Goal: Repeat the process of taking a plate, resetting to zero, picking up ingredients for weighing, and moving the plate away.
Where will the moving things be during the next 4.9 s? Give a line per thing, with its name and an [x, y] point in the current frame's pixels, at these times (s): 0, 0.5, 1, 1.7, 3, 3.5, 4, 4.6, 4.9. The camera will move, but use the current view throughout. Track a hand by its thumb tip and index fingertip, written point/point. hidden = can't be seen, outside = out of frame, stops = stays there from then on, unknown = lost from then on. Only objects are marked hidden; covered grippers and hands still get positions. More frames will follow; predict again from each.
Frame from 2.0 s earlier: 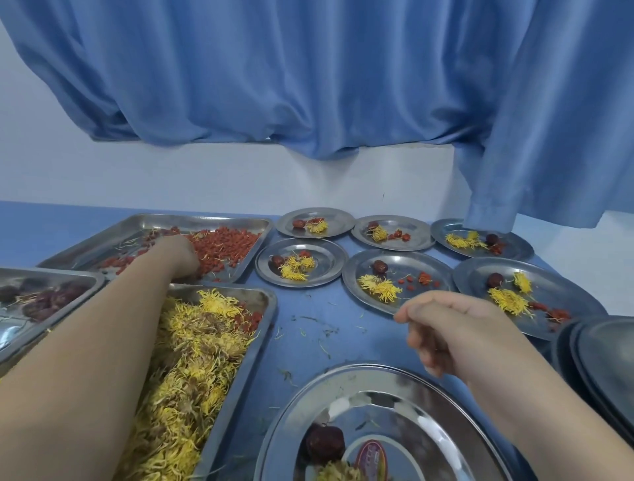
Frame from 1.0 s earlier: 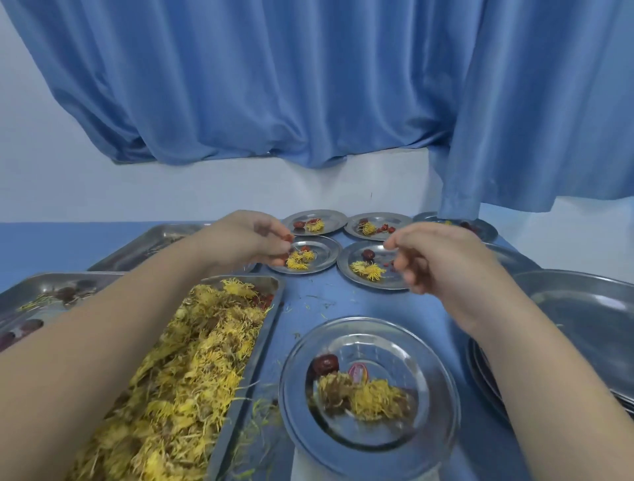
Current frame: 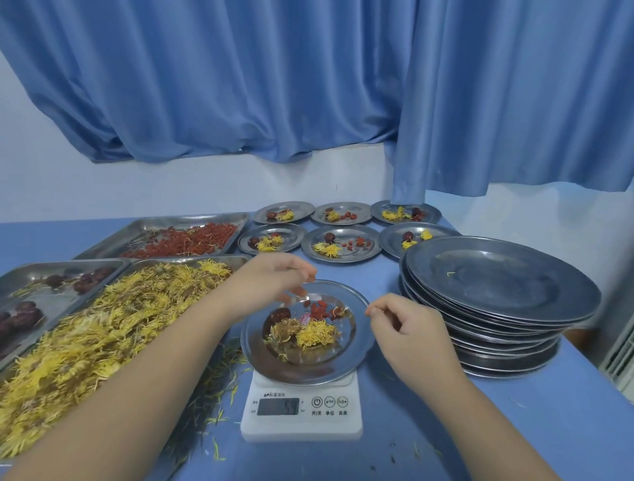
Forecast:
round steel plate: [308, 332] [308, 332] [315, 306] [295, 216] hidden hidden [280, 210] stops
pinch of red goji berries: [319, 309] [319, 309] [313, 286] [296, 206] hidden hidden hidden hidden [284, 214]
left hand: [308, 271]/[319, 272] [276, 265]/[290, 264] [232, 228]/[247, 225] [167, 198]/[173, 191] unknown
right hand: [373, 312]/[367, 324] [371, 330]/[375, 326] [365, 309]/[371, 311] [329, 220]/[325, 213] unknown

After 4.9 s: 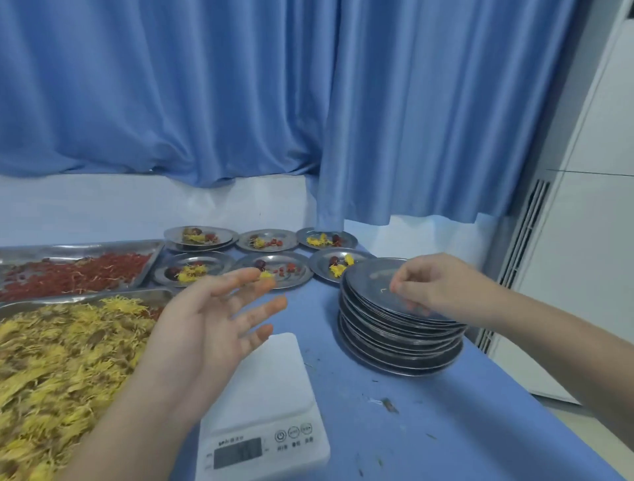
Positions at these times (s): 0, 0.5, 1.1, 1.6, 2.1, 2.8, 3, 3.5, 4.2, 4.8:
round steel plate: [391, 288] [402, 286] [403, 288] [397, 277] [265, 354] [264, 360] stops
left hand: [241, 281]/[264, 275] [176, 334]/[200, 323] [152, 339]/[182, 323] [140, 339]/[168, 323] [79, 351]/[117, 330] [97, 346]/[132, 327] [121, 342]/[153, 332] [112, 347]/[135, 340] [121, 348]/[135, 337] [169, 346]/[170, 328]
right hand: [395, 288]/[394, 297] [422, 320]/[413, 319] [419, 319]/[411, 318] [436, 291]/[443, 297] [314, 383]/[322, 404] [300, 421]/[313, 422] [316, 473]/[316, 444] outside/[303, 436] outside/[306, 444] [273, 404]/[318, 415]

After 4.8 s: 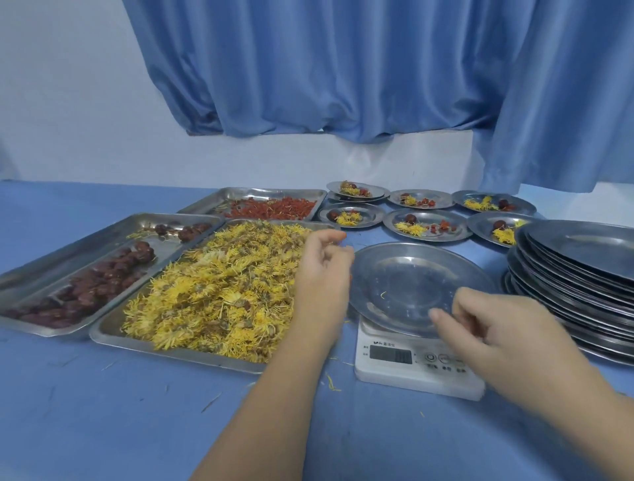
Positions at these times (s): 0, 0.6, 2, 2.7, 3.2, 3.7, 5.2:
bunch of yellow chrysanthemums: hidden hidden [357, 240] [421, 288] stops
dried red date: hidden hidden hidden hidden hidden [140, 270] [394, 281]
left hand: [347, 249]/[348, 236] [273, 255]/[277, 244] [378, 228]/[382, 219] [310, 213]/[319, 216] [138, 267]/[155, 261] [143, 273]/[147, 270] [343, 219]/[345, 222]
right hand: [434, 317]/[483, 339] [430, 322]/[474, 347] [459, 300]/[509, 328] [387, 302]/[406, 329] [333, 310]/[336, 326] [344, 304]/[344, 319] [471, 198]/[441, 221]

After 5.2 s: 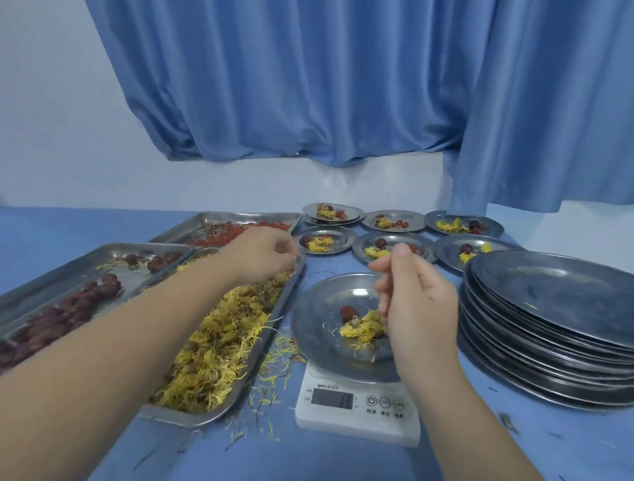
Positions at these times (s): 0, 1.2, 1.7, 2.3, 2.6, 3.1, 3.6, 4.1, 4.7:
pinch of red goji berries: hidden hidden hidden [262, 248] [266, 233] [340, 249] [356, 296] [358, 305] [358, 305]
left hand: [296, 255]/[298, 258] [268, 245]/[266, 246] [263, 248]/[276, 250] [259, 244]/[263, 245] [265, 232]/[265, 231] [339, 250]/[342, 243] [360, 284]/[364, 282] [351, 281]/[360, 277] [350, 284]/[351, 269]
right hand: [397, 246]/[370, 268] [365, 235]/[365, 246] [367, 231]/[362, 242] [370, 227]/[370, 239] [374, 221]/[371, 231] [401, 188]/[388, 197] [423, 303]/[415, 311] [448, 326]/[439, 336] [437, 331]/[430, 342]

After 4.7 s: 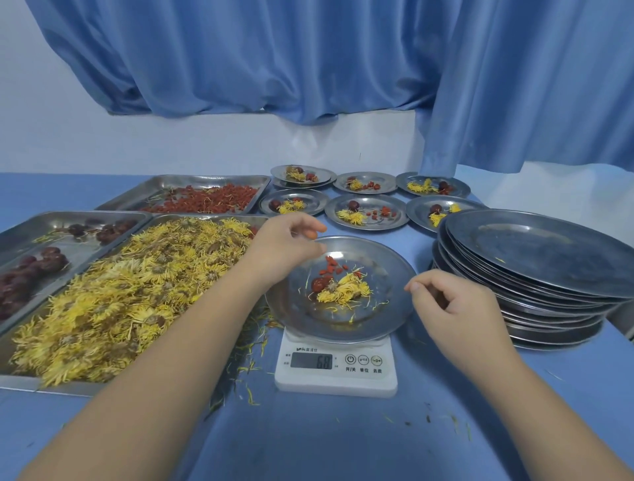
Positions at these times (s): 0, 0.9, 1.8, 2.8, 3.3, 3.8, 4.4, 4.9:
round steel plate: [342, 289] [346, 286] [294, 178] [279, 198] [284, 201] stops
round steel plate: [543, 252] [543, 252] [543, 252] [543, 252] [522, 242] [498, 231] [498, 218] [370, 259]
bunch of yellow chrysanthemums: [345, 289] [347, 289] [291, 183] [279, 201] [285, 203] stops
dried red date: [321, 284] [320, 283] [276, 178] [271, 193] [279, 196] stops
pinch of red goji berries: [333, 267] [330, 269] [287, 173] hidden hidden hidden hidden hidden
left hand: [326, 246]/[326, 230] [243, 226]/[255, 223] [176, 228]/[211, 212] [185, 221]/[217, 207] [257, 229]/[272, 229] [265, 231]/[281, 232] [262, 231]/[278, 230] [208, 229]/[220, 224]
right hand: [413, 289]/[406, 299] [405, 300]/[417, 300] [321, 196]/[323, 184] [291, 212]/[294, 208] [371, 209]/[370, 210] [495, 263]/[481, 253] [534, 244]/[537, 246] [403, 304]/[401, 326]

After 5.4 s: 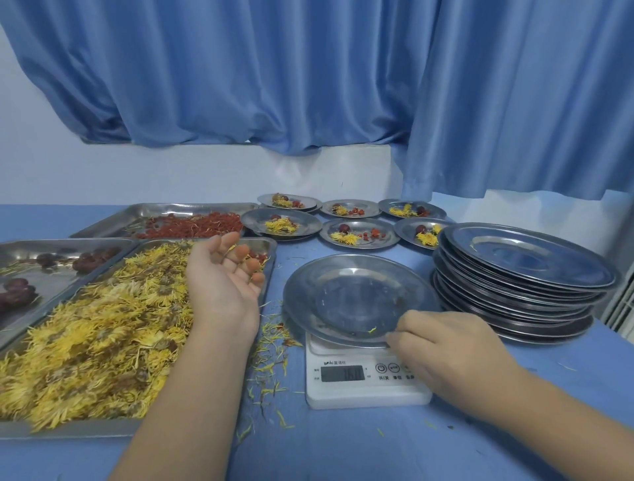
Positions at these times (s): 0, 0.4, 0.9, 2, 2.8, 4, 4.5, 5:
left hand: [222, 239]/[239, 234] [227, 238]/[246, 235] [233, 236]/[251, 236] [311, 251]/[320, 250] [197, 253]/[206, 246] [208, 261]/[216, 269] [224, 269]/[223, 271] [209, 253]/[193, 273]
right hand: [413, 343]/[401, 344] [432, 370]/[437, 383] [419, 372]/[417, 363] [437, 357]/[425, 341] [435, 323]/[427, 339] [420, 334]/[415, 352] [414, 336]/[411, 353] [415, 337]/[412, 355]

